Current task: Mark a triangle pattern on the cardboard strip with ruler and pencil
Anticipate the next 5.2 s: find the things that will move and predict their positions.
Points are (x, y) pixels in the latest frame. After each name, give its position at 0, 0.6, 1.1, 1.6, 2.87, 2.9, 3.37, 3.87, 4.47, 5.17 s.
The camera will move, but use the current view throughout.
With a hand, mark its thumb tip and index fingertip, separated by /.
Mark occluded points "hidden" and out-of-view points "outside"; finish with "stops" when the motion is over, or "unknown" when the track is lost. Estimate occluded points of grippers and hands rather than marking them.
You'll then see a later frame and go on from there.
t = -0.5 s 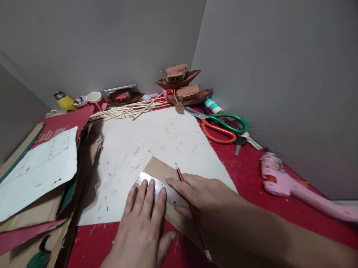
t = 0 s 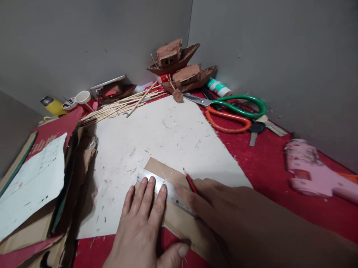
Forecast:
clear plastic ruler: (175, 197) (176, 197) (174, 196) (173, 196) (175, 195) (175, 195) (175, 195) (178, 197) (181, 199) (186, 202)
red and black pencil: (198, 208) (199, 197) (195, 192) (193, 192) (194, 191) (194, 192) (194, 194) (252, 210) (174, 151) (182, 140)
left hand: (176, 236)/(166, 188) (182, 245)/(168, 190) (177, 245)/(166, 191) (175, 239)/(165, 190) (181, 243)/(170, 190) (182, 243)/(170, 190) (181, 239)/(170, 190) (180, 243)/(170, 191) (182, 241)/(170, 191) (177, 235)/(172, 192)

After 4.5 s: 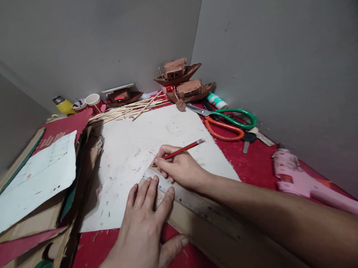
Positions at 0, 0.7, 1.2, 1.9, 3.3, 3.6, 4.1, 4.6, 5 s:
brown cardboard strip: (210, 227) (210, 227) (210, 227) (210, 227) (210, 227) (210, 227) (210, 227) (210, 227) (230, 264)
clear plastic ruler: (183, 197) (187, 200) (187, 200) (187, 200) (188, 201) (188, 201) (188, 201) (185, 209) (184, 216)
red and black pencil: (179, 152) (187, 142) (175, 152) (173, 153) (173, 153) (172, 155) (173, 155) (179, 160) (182, 166)
left hand: (183, 236)/(174, 189) (178, 232)/(175, 190) (179, 236)/(174, 190) (177, 232)/(174, 190) (178, 233)/(174, 189) (177, 233)/(174, 190) (178, 232)/(175, 189) (177, 236)/(171, 200) (177, 236)/(166, 201)
right hand: (154, 162)/(159, 164) (163, 146)/(166, 148) (160, 163)/(159, 164) (157, 164)/(156, 166) (169, 170)/(173, 171) (171, 174)/(175, 175) (172, 175)/(175, 176) (167, 154)/(170, 163) (165, 169)/(171, 172)

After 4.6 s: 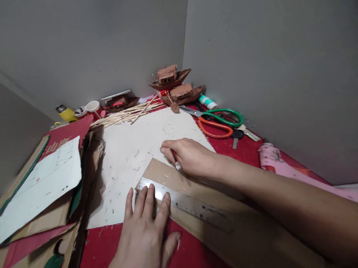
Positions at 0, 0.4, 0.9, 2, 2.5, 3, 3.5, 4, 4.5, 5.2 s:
brown cardboard strip: (210, 220) (217, 226) (225, 251) (180, 193) stops
clear plastic ruler: (182, 203) (181, 208) (181, 217) (153, 181) (161, 159) (167, 168) (168, 165) (167, 168) stops
red and black pencil: (175, 158) (177, 163) (178, 168) (183, 142) (181, 149) (183, 150) (182, 152) (183, 152) (189, 148) (250, 217)
left hand: (176, 227)/(169, 195) (175, 226)/(164, 196) (156, 214)/(154, 195) (149, 189)/(144, 179) (167, 174)/(153, 159) (161, 175)/(157, 161) (170, 168)/(159, 150) (170, 172)/(160, 152) (171, 175)/(161, 152) (180, 190)/(161, 152)
right hand: (164, 153)/(167, 161) (162, 167)/(168, 170) (159, 181)/(169, 178) (176, 139)/(174, 131) (178, 147)/(174, 139) (179, 148)/(175, 140) (179, 149)/(175, 142) (178, 150)/(175, 141) (178, 144)/(175, 137) (197, 213)/(202, 209)

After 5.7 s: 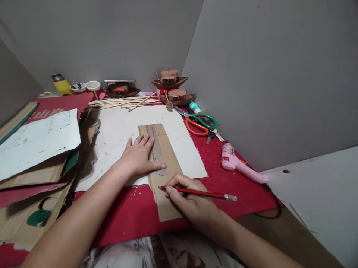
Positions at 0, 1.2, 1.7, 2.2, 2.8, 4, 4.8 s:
red and black pencil: (197, 193) (215, 187) (215, 188) (203, 192) (200, 197) (205, 198) (236, 198)
right hand: (168, 186)/(169, 195) (181, 177)/(180, 181) (181, 177)/(180, 182) (173, 184)/(172, 191) (171, 187)/(170, 194) (176, 185)/(175, 193) (200, 174)/(190, 173)

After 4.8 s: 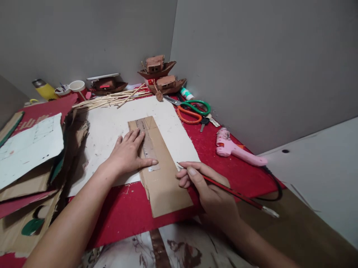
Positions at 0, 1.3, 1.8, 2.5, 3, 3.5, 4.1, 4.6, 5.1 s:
clear plastic ruler: (148, 144) (151, 190) (162, 195) (167, 198) (164, 192) (165, 190) (165, 190) (164, 191) (159, 180)
red and black pencil: (225, 188) (223, 199) (194, 201) (208, 195) (206, 194) (206, 194) (206, 194) (206, 192) (176, 164)
left hand: (155, 162)/(144, 132) (145, 188)/(147, 177) (141, 217)/(147, 200) (148, 209)/(154, 200) (144, 207)/(152, 193) (148, 211)/(152, 193) (163, 222)/(157, 194) (160, 218)/(157, 195) (155, 202)/(152, 184)
right hand: (188, 166)/(180, 167) (199, 173)/(189, 167) (177, 195)/(163, 180) (199, 200)/(186, 187) (195, 195)/(183, 182) (194, 193)/(182, 180) (194, 193)/(183, 180) (182, 175)/(177, 172) (165, 155)/(161, 148)

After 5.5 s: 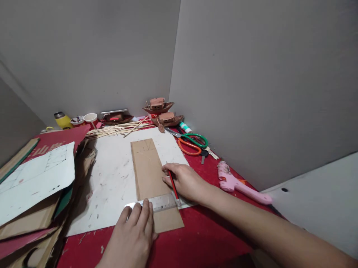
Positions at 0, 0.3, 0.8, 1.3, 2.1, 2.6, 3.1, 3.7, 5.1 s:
red and black pencil: (173, 185) (185, 176) (202, 186) (197, 182) (189, 174) (167, 185) (163, 182) (164, 177) (183, 180)
left hand: (154, 226)/(153, 207) (157, 228)/(153, 205) (158, 235)/(159, 209) unknown
right hand: (165, 177)/(160, 172) (167, 168)/(161, 167) (177, 173)/(168, 167) unknown

